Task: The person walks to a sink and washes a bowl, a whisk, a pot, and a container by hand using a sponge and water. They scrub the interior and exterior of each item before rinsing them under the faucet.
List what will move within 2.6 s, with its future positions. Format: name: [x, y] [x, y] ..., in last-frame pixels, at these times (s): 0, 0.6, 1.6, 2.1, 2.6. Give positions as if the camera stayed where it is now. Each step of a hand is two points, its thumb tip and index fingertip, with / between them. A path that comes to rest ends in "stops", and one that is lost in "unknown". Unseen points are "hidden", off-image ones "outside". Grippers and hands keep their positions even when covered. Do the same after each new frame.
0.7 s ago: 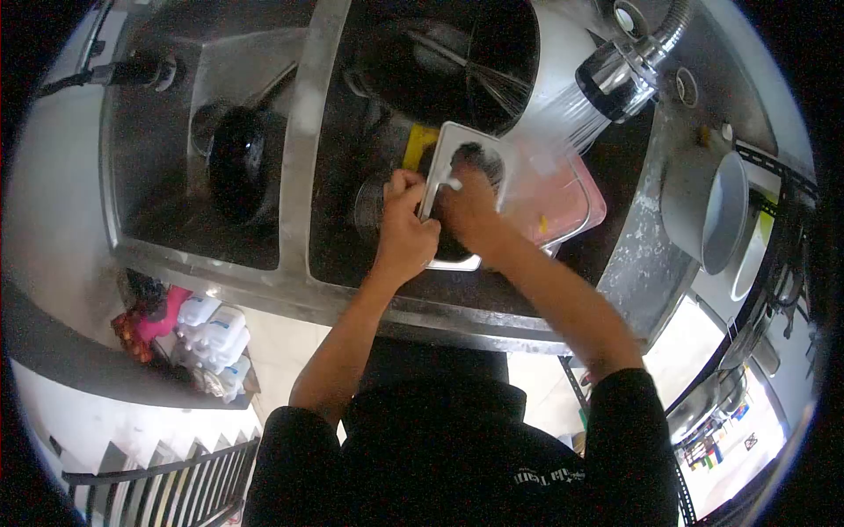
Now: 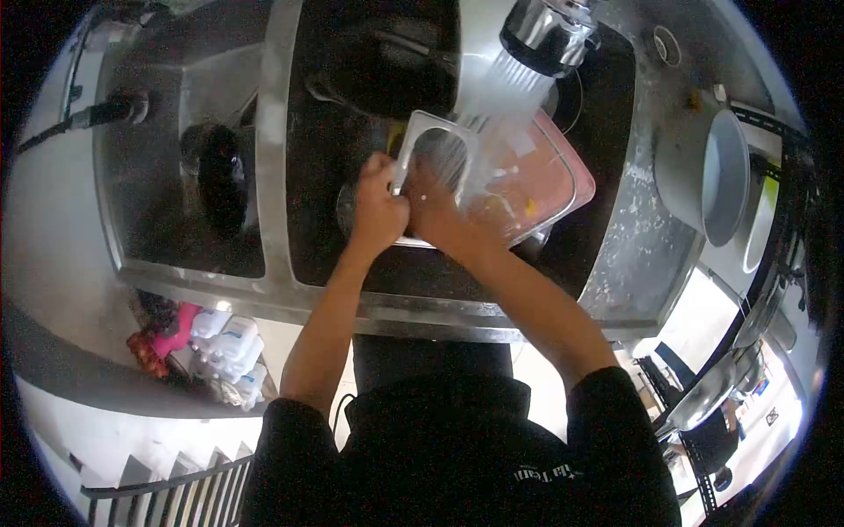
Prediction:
rectangular steel container: [433, 171] [398, 167] [352, 138] [366, 179] [192, 187]
yellow and dark green sponge: hidden [506, 185] [456, 170] [424, 162] [394, 190]
left hand: [395, 203]/[404, 181] [359, 198]/[361, 164] [326, 179]/[339, 164] [359, 194]/[366, 187] [183, 204]/[181, 192]
right hand: [400, 204]/[400, 184] [508, 196]/[505, 179] [367, 216]/[346, 181] [414, 129]/[400, 108] [408, 186]/[398, 158]

